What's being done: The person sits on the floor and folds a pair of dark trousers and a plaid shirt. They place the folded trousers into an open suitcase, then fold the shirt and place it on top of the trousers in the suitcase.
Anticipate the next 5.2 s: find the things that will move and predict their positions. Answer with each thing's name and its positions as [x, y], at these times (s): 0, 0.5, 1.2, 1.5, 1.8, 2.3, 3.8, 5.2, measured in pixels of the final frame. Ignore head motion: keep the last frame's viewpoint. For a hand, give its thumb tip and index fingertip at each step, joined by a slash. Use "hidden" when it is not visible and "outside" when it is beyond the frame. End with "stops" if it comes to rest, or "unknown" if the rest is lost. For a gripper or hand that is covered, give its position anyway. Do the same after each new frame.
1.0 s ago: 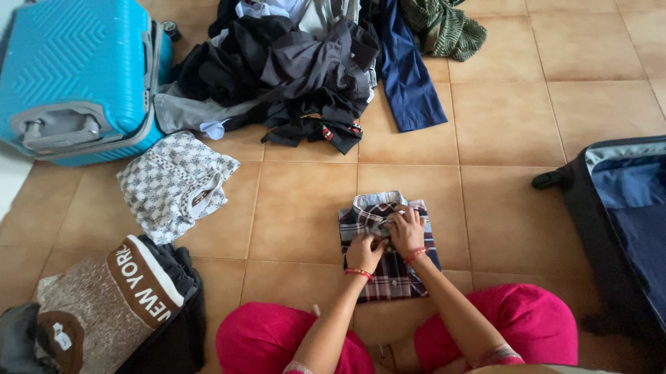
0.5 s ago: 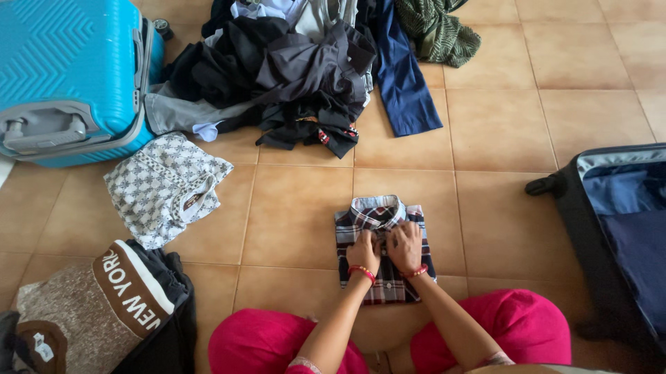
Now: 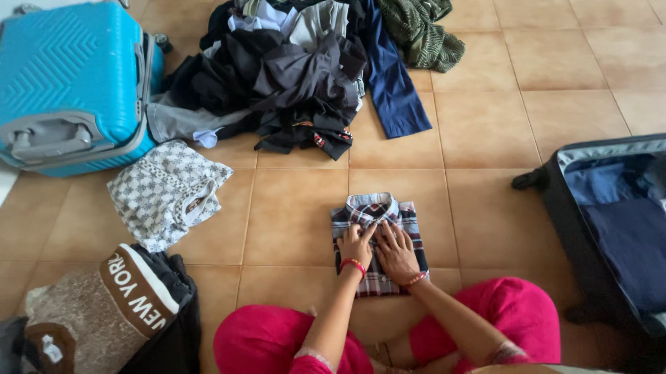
folded plaid shirt: [379, 247] [380, 245] [377, 245] [378, 243] [375, 259] [371, 274] [653, 279] outside
left hand: [365, 243]/[375, 224] [366, 237]/[376, 220] [373, 247]/[370, 230] [372, 247]/[362, 230] [351, 247]/[320, 239] [345, 262]/[319, 261] [589, 250]/[594, 235] outside
right hand: [379, 253]/[377, 231] [380, 291]/[375, 266] [386, 266]/[391, 243] [396, 254]/[420, 232] [405, 249]/[419, 246] [396, 268]/[402, 252] outside outside

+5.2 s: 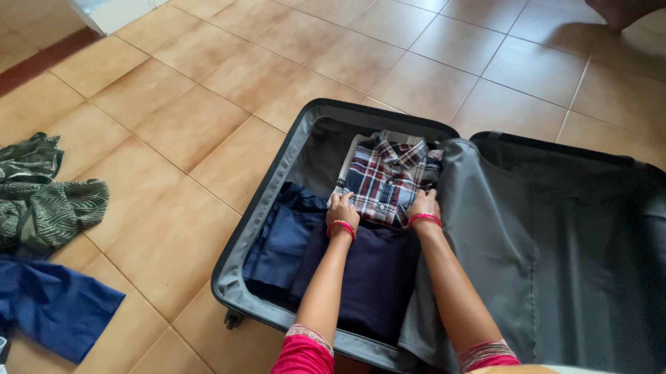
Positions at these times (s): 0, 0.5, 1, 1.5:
left hand: [351, 204]/[352, 193] [391, 223]/[387, 201] [400, 245]/[400, 217] [390, 261]/[382, 235]
right hand: [414, 207]/[420, 195] [409, 209]/[419, 180] [408, 206]/[410, 169] [381, 227]/[374, 194]

